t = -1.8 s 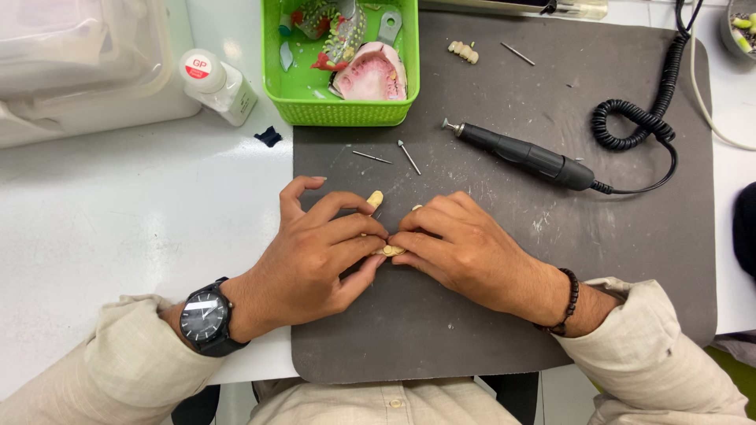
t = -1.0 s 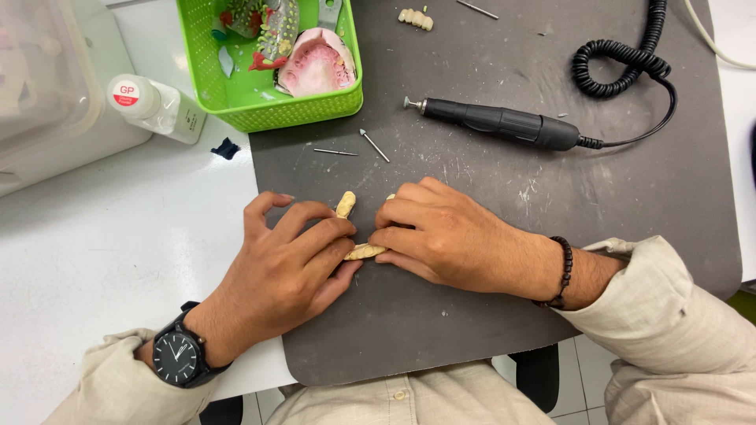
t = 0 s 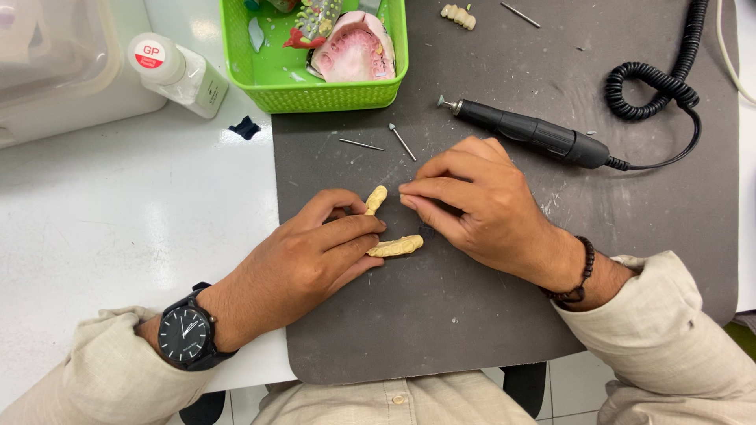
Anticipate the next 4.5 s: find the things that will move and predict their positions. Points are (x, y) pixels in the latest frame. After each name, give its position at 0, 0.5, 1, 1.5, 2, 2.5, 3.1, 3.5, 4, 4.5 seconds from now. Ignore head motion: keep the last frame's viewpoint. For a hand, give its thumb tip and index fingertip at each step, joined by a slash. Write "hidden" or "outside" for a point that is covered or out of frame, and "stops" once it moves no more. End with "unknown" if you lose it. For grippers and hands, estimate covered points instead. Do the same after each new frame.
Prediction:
yellow dental arch model: (376, 235) (363, 261) (350, 255) (340, 253) (332, 253) (328, 254) (326, 247) (336, 256) (356, 268) (348, 267)
larger ivory tooth crown: (431, 209) (431, 209) (403, 228) (395, 244) (398, 245) (365, 262) (365, 257) hidden hidden hidden
small ivory tooth crown: hidden (373, 198) (373, 198) (373, 198) (373, 198) (373, 198) (373, 198) (373, 198) (420, 197) (415, 229)
left hand: (370, 276)/(374, 244) (367, 300)/(366, 268) (354, 292)/(348, 270) (343, 290)/(339, 267) (334, 291)/(332, 266) (330, 288)/(327, 266) (327, 280)/(325, 256) (336, 293)/(334, 270) (357, 305)/(359, 277) (356, 310)/(348, 275)
right hand: (404, 206)/(402, 194) (415, 238)/(410, 210) (409, 243)/(399, 234) (384, 259)/(385, 228) (391, 249)/(379, 239) (358, 278)/(349, 246) (360, 271)/(346, 240) (363, 270)/(357, 245) (404, 228)/(410, 213) (398, 258)/(403, 241)

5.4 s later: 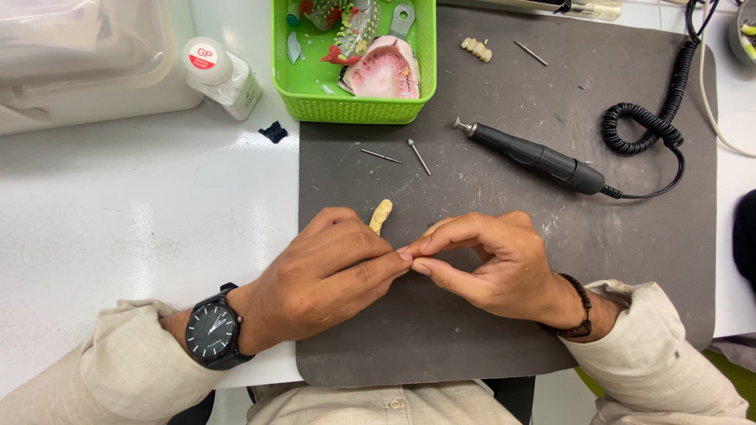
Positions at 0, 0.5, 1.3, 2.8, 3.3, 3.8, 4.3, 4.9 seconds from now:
left hand: (395, 278)/(407, 256) (393, 270)/(398, 252) (384, 264)/(386, 247) (380, 266)/(385, 248) (385, 269)/(385, 256) (384, 273)/(384, 262) (378, 264)/(385, 238) (373, 261)/(373, 245)
right hand: (422, 262)/(427, 246) (415, 263)/(425, 243) (403, 265)/(402, 248) (407, 261)/(403, 242) (406, 265)/(404, 245) (408, 266)/(406, 248) (408, 261)/(404, 234) (389, 260)/(389, 245)

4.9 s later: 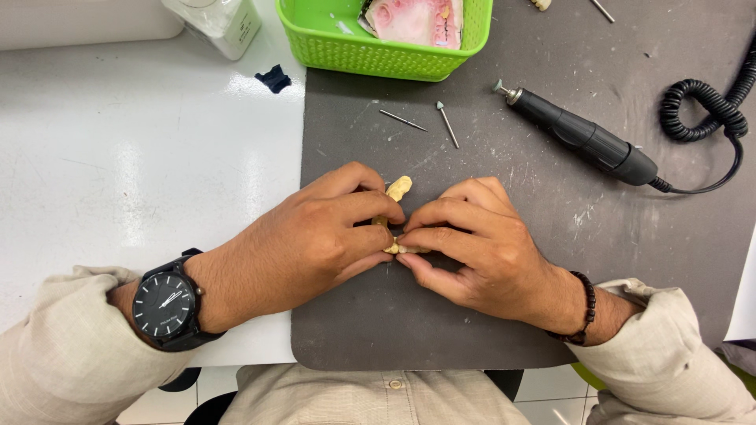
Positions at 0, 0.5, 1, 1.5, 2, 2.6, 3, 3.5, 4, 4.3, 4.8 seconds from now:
yellow dental arch model: (389, 229) (387, 227) (387, 230) (399, 224) (401, 227) (405, 230) (409, 236) (407, 242) (405, 253) stops
left hand: (388, 264)/(389, 245) (387, 263)/(387, 243) (385, 268)/(390, 245) (392, 262)/(401, 250) (405, 265)/(403, 252) (403, 271)/(407, 248) (406, 276)/(412, 256) (407, 280)/(413, 257) (405, 290)/(414, 267) stops
right hand: (406, 260)/(409, 245) (404, 258)/(407, 244) (403, 262)/(403, 245) (422, 255)/(427, 239) (424, 259)/(424, 241) (428, 264)/(429, 244) (434, 270)/(434, 249) (427, 272)/(428, 257) (427, 281)/(426, 269) stops

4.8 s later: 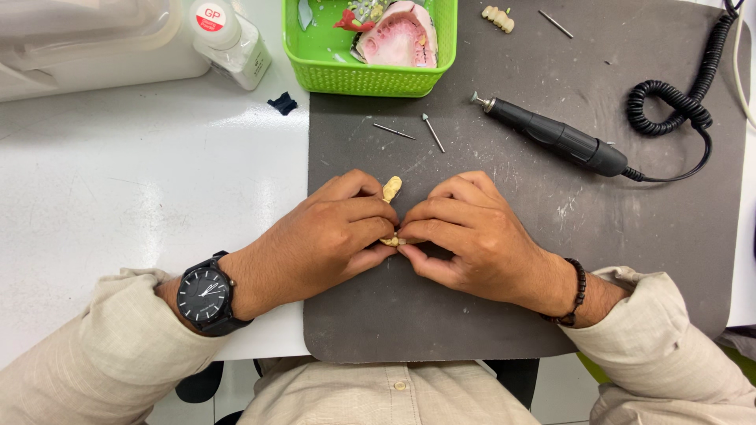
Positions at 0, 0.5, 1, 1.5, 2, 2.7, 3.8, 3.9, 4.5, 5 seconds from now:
yellow dental arch model: (389, 227) (387, 224) (388, 225) (395, 223) (398, 223) (394, 225) (399, 228) (396, 233) (395, 237) (395, 245)
black dental rotary handpiece: (555, 136) (555, 136) (555, 136) (555, 136) (555, 136) (555, 136) (555, 136) (555, 136) outside outside
left hand: (391, 257)/(395, 235) (390, 254)/(393, 231) (390, 255)/(396, 231) (395, 257)/(399, 234) (395, 255)/(398, 238) (395, 259)/(396, 240) (399, 266)/(401, 244) (398, 269)/(399, 247) (395, 275)/(398, 253) (398, 282)/(400, 260)
right hand: (407, 250)/(405, 234) (407, 248)/(403, 232) (412, 253)/(405, 233) (416, 253)/(414, 233) (414, 254)/(414, 235) (412, 251)/(414, 238) (502, 168)/(524, 126) (536, 165)/(563, 116) (730, 149)/(718, 96) outside

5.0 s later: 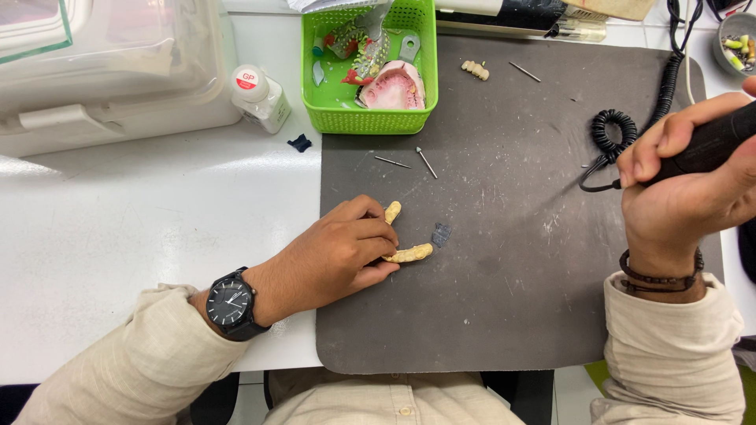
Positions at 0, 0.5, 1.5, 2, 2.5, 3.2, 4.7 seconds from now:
yellow dental arch model: (390, 242) (389, 242) (391, 240) (407, 241) (410, 244) (410, 245) (397, 236)
black dental rotary handpiece: (716, 138) (688, 134) (628, 129) (568, 113) (508, 145) (504, 152) (500, 150)
left hand: (393, 273)/(395, 254) (393, 274)/(395, 254) (397, 273)/(398, 252) (408, 274)/(408, 256) (411, 276)/(412, 256) (412, 277)/(412, 258) (400, 266)/(402, 248)
right hand: outside/(690, 132) (718, 154)/(682, 109) (624, 167)/(596, 130) (551, 128)/(568, 128) (491, 163)/(520, 142) (489, 175)/(518, 130) (418, 268)/(413, 247)

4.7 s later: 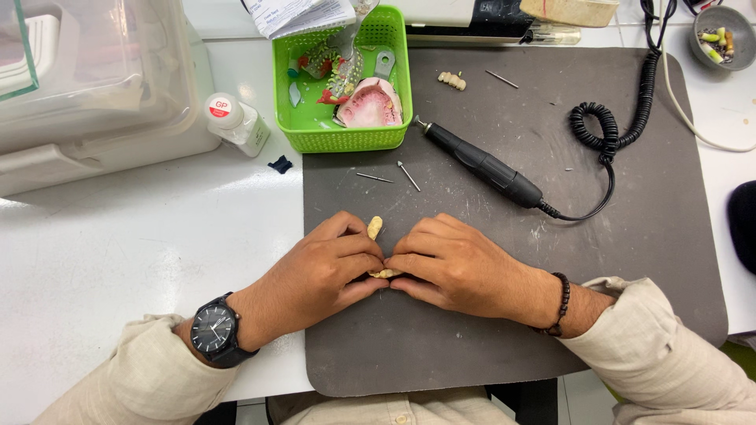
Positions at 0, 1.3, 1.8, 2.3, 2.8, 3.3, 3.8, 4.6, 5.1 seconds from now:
left hand: (380, 289)/(381, 270) (376, 277)/(375, 258) (377, 276)/(378, 253) (376, 273)/(382, 261) (387, 279)/(386, 264) (382, 279)/(381, 260) (382, 278)/(380, 262) (382, 277)/(387, 263) (383, 280)/(386, 261)
right hand: (399, 290)/(391, 269) (392, 273)/(389, 258) (395, 274)/(387, 255) (404, 267)/(399, 252) (446, 192)/(458, 157) (400, 278)/(391, 257) (395, 276)/(393, 260) (407, 273)/(402, 254) (404, 280)/(399, 258)

